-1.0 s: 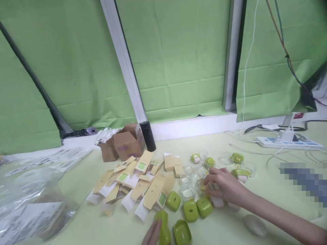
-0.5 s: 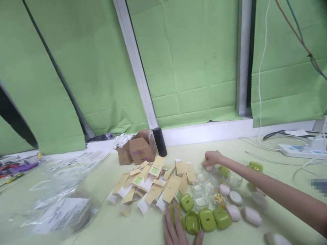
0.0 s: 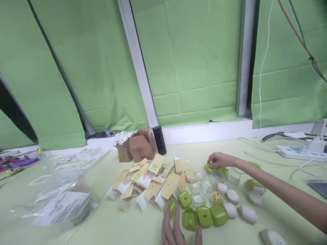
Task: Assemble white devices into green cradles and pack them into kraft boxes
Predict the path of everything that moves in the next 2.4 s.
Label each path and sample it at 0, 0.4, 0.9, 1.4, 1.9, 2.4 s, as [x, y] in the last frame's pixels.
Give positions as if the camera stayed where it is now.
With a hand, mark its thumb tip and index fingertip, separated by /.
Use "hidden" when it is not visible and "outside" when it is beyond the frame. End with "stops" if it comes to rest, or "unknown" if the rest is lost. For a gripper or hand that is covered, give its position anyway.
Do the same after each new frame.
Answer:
thin metal pry tool: hidden [225, 160] [245, 213] [252, 218] [251, 214] [256, 220]
green plastic cradle: [211, 167] [211, 172] [209, 213] [217, 223] [212, 226] hidden
white rounded device: [209, 175] [212, 187] [219, 217] [226, 218] [222, 216] hidden
right hand: [208, 164]/[207, 162] [212, 164]/[214, 168] [232, 195]/[256, 225] [242, 201]/[262, 228] [241, 199]/[261, 223] [245, 202]/[264, 228]

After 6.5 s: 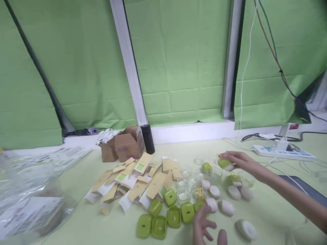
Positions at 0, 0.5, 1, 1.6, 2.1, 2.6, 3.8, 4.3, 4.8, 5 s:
thin metal pry tool: [236, 178] [237, 212] [235, 218] [237, 218] [257, 212] [231, 235] hidden [213, 157] [256, 220] [236, 234]
green plastic cradle: [224, 163] [194, 225] [201, 225] [209, 220] [204, 216] [207, 228] hidden [176, 237] stops
white rounded device: [229, 167] [202, 223] [208, 222] [219, 219] [244, 221] [244, 221] hidden hidden hidden hidden
green plastic cradle: [206, 167] [206, 167] [206, 167] [206, 167] [206, 167] [206, 167] [207, 165] [204, 164] [187, 215] [190, 220]
white rounded device: hidden hidden hidden hidden hidden hidden hidden [199, 162] [195, 228] [198, 230]
right hand: [222, 155]/[218, 160] [223, 194]/[235, 222] [222, 205]/[239, 229] [223, 229]/[232, 221] [236, 208]/[235, 212] [209, 236]/[212, 241] [204, 161]/[203, 159] [209, 169]/[210, 165] [223, 203]/[236, 230] [220, 217]/outside

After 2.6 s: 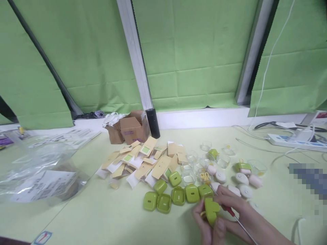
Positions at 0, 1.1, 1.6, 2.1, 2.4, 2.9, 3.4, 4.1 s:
thin metal pry tool: [237, 219] hidden [222, 143] [271, 211] [244, 220] [246, 215] [248, 217] [245, 203]
green plastic cradle: [212, 210] hidden [180, 216] stops
green plastic cradle: [213, 154] [213, 151] [212, 150] [192, 197] [194, 202] [204, 205] [205, 205] [209, 197]
white rounded device: hidden hidden [206, 148] [199, 208] [202, 211] [211, 212] [213, 213] [224, 207]
right hand: [213, 217]/[216, 221] [210, 147]/[210, 145] [217, 155]/[218, 151] [233, 190]/[245, 216] [228, 202]/[244, 236] [232, 194]/[248, 227] [236, 196]/[250, 232] [225, 211]/[239, 208]

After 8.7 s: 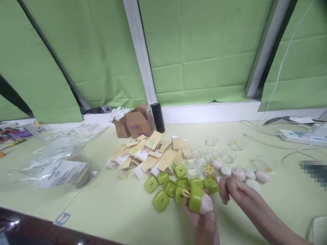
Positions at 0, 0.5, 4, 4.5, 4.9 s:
thin metal pry tool: [250, 186] [257, 167] hidden [271, 174] [271, 174]
green plastic cradle: [196, 199] [210, 188] hidden hidden hidden
white rounded device: [206, 204] [239, 175] hidden hidden hidden
left hand: [207, 208]/[192, 194] [203, 192]/[197, 181] unknown
right hand: [227, 200]/[237, 208] [238, 175]/[248, 180] [211, 168]/[212, 174] [210, 160]/[209, 164] unknown

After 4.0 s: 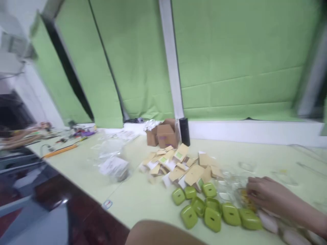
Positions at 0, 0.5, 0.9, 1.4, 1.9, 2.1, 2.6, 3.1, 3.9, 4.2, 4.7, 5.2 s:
green plastic cradle: hidden hidden hidden [260, 173] [261, 188] [264, 188] [268, 197] [291, 171] [301, 186] stops
green plastic cradle: [209, 190] [209, 190] [209, 190] [209, 190] [209, 190] [209, 190] [209, 190] [211, 188] [216, 167] [232, 182] [239, 190] [244, 194]
small yellow loop: hidden hidden hidden hidden hidden hidden hidden hidden hidden [248, 183] [247, 186] [246, 189]
right hand: [248, 191]/[249, 199] [247, 180]/[245, 184] unknown

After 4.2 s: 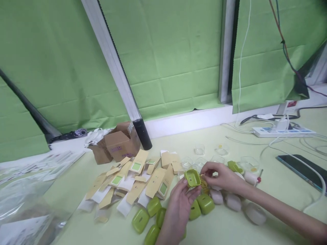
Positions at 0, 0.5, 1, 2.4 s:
green plastic cradle: [192, 178] [198, 184] [202, 187] [206, 197]
small yellow loop: [203, 176] [202, 182] [202, 188] [206, 193]
left hand: [188, 180]/[191, 177] [194, 182]/[200, 186] [198, 187]/[203, 187] [201, 187]/[204, 189]
right hand: [204, 177]/[201, 177] [208, 191]/[201, 192] [214, 188]/[205, 198] [214, 205]/[199, 184]

